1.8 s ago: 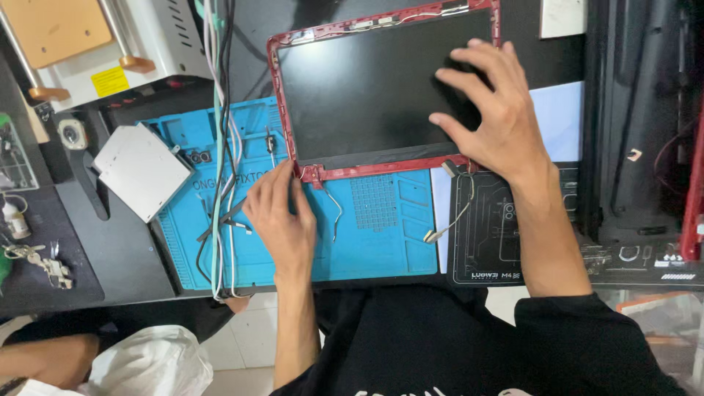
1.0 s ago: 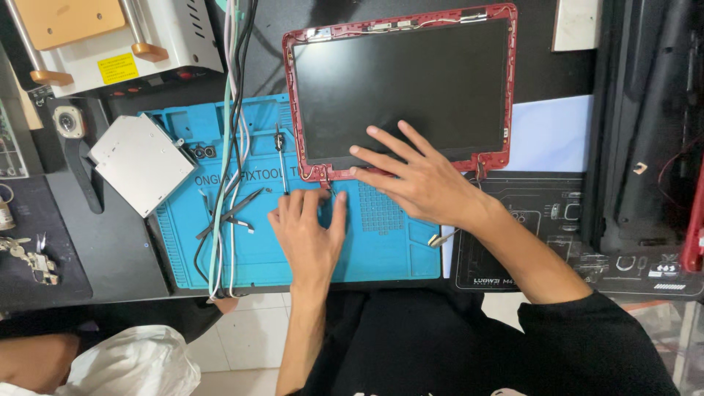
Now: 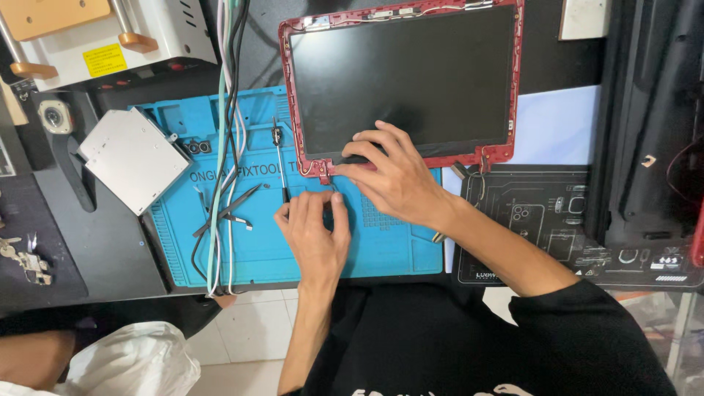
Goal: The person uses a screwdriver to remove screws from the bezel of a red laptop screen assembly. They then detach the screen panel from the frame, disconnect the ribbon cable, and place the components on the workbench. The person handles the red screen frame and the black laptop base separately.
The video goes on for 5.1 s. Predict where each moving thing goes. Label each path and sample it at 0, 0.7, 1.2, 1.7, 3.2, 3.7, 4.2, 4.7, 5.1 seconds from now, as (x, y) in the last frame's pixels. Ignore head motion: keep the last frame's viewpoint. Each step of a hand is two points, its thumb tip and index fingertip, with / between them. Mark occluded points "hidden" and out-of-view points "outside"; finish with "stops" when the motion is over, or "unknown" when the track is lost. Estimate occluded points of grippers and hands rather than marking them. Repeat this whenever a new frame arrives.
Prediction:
thin black-and-white antenna wire: (332, 189) (327, 185) (322, 177) (323, 162) (320, 155) (308, 164) (297, 188) (293, 170) (303, 172)
left hand: (339, 195)/(334, 199) (329, 193)/(321, 180) (324, 181)/(319, 179) (325, 165)/(320, 162) (321, 160)/(317, 154) (300, 162)/(298, 161) (288, 190)/(292, 184) (302, 170)/(296, 175) (306, 176)/(301, 171)
right hand: (355, 182)/(337, 169) (362, 179)/(338, 168) (363, 183)/(335, 167) (359, 182)/(333, 162) (362, 183)/(330, 155) (361, 184)/(328, 158) (361, 187)/(325, 160) (355, 187)/(328, 158) (349, 188)/(318, 158)

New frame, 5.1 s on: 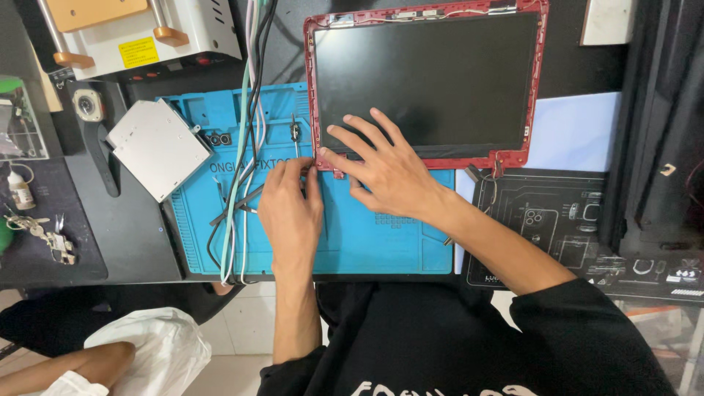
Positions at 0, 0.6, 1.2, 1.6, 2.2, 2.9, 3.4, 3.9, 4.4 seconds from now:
thin black-and-white antenna wire: (309, 166) (312, 157) (312, 159) (313, 157) (307, 125) (311, 180) (290, 187) (311, 151) (313, 145)
left hand: (312, 170)/(308, 164) (314, 162)/(311, 163) (310, 162)/(308, 163) (313, 161)/(311, 154) (312, 125)/(311, 136) (305, 189)/(311, 196) (281, 191)/(296, 192) (311, 153)/(305, 153) (311, 144)/(302, 140)
right hand: (354, 184)/(325, 152) (354, 186)/(320, 148) (353, 182)/(320, 148) (352, 183)/(319, 148) (352, 187)/(323, 148) (350, 187)/(317, 152) (355, 182)/(315, 153) (355, 183)/(320, 154) (354, 174)/(326, 137)

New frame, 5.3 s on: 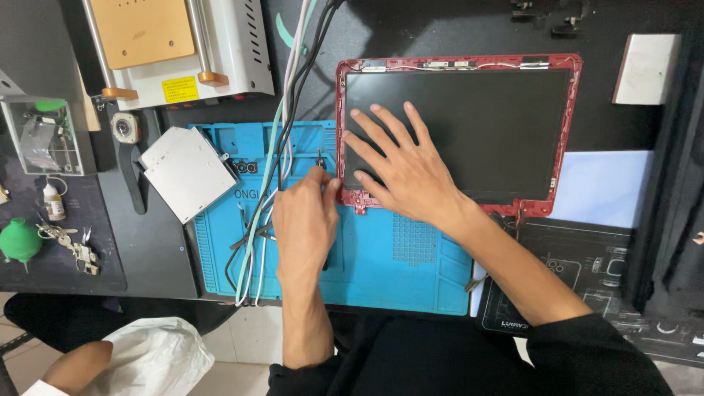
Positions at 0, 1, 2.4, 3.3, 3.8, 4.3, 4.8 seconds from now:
thin black-and-white antenna wire: (333, 179) (331, 166) (337, 143) (333, 137) (346, 132) (349, 128) (358, 110)
left hand: (335, 177)/(329, 183) (333, 174)/(324, 182) (332, 143)/(328, 151) (335, 139)/(330, 144) (345, 135)/(342, 140) (345, 132)/(342, 132) (359, 114)/(350, 118)
right hand: (359, 178)/(349, 135) (357, 177)/(347, 135) (359, 180)/(353, 139) (392, 167)/(414, 69) (413, 164)/(428, 67) (401, 167)/(414, 75) (397, 163)/(413, 74)

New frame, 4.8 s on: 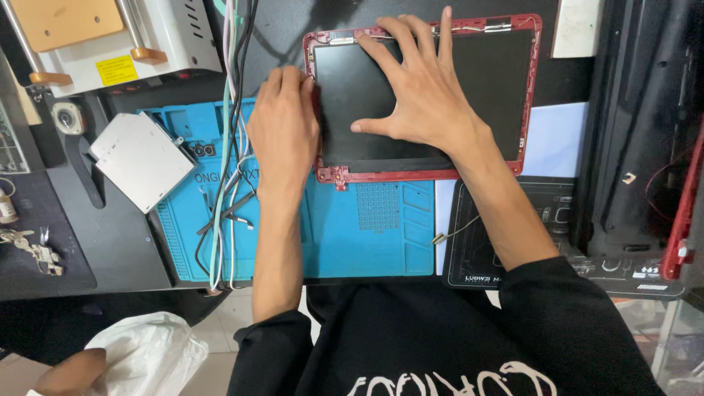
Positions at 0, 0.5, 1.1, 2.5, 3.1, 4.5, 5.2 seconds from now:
thin black-and-white antenna wire: (309, 78) (308, 74) (299, 63) (309, 48) (321, 56) (352, 40) (356, 41)
left hand: (310, 82)/(301, 88) (309, 76)/(301, 80) (300, 63)/(291, 72) (310, 49)/(304, 52) (324, 55)/(315, 52) (345, 42)/(343, 41) (360, 36)/(353, 40)
right hand: (357, 132)/(361, 35) (355, 134)/(358, 40) (344, 144)/(337, 59) (345, 143)/(338, 55) (375, 121)/(364, 53) (395, 96)/(386, 40) (404, 94)/(394, 39)

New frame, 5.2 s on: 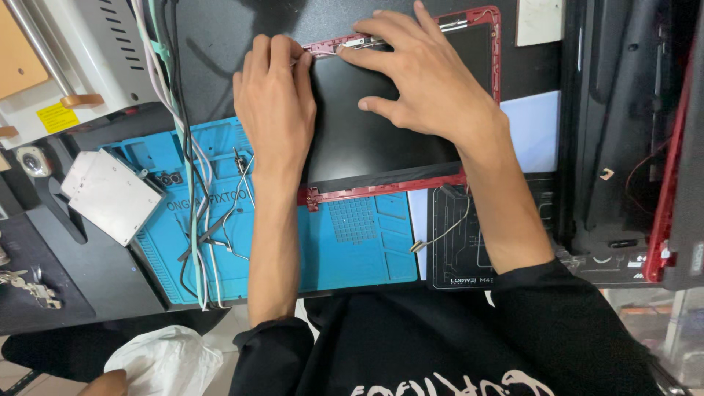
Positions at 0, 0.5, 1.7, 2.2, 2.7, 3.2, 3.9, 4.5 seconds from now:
red laptop lid frame: (396, 112) (396, 112) (381, 109) (383, 108) (385, 110) (381, 110) (379, 116) (383, 119)
thin black-and-white antenna wire: (300, 59) (314, 60) (268, 75) (271, 72) (269, 74) (265, 75) (275, 72) (276, 67)
left hand: (305, 53)/(297, 59) (322, 54)/(313, 58) (357, 40)/(352, 43) (361, 31)/(358, 30) (358, 44)/(354, 44) (354, 59)/(353, 42) (373, 67)/(363, 29) (365, 68)/(352, 31)
right hand: (363, 107)/(343, 51) (381, 96)/(363, 50) (433, 56)/(440, 24) (394, 83)/(389, 41) (424, 69)/(432, 21) (475, 50)/(469, 20) (455, 19)/(471, 4) (445, 29)/outside

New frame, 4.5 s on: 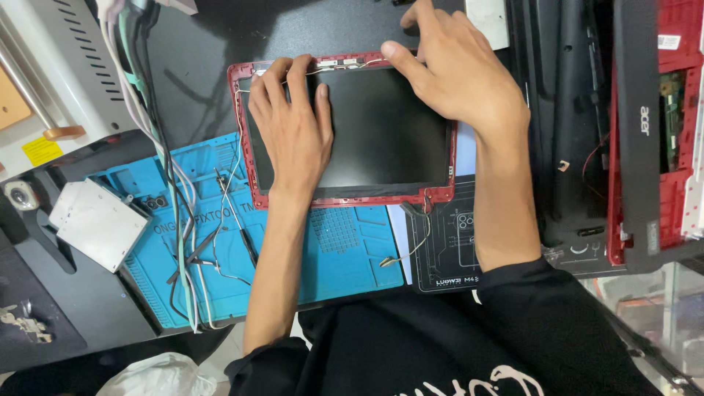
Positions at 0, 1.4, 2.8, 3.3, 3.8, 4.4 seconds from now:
black LCD screen panel: (348, 135) (344, 148) (337, 169) (359, 199) (386, 192) outside
red laptop lid frame: (348, 133) (345, 142) (342, 151) (362, 99) stops
left hand: (322, 88)/(304, 56) (260, 168)/(236, 150) (244, 190)/(244, 173) (247, 198)/(255, 186) (194, 182)/(222, 163) (261, 165)/(278, 154)
right hand: (387, 47)/(407, 12) (433, 78)/(453, 31) (454, 159)/(473, 107) (483, 149)/(451, 153) (484, 246)/(475, 208) outside

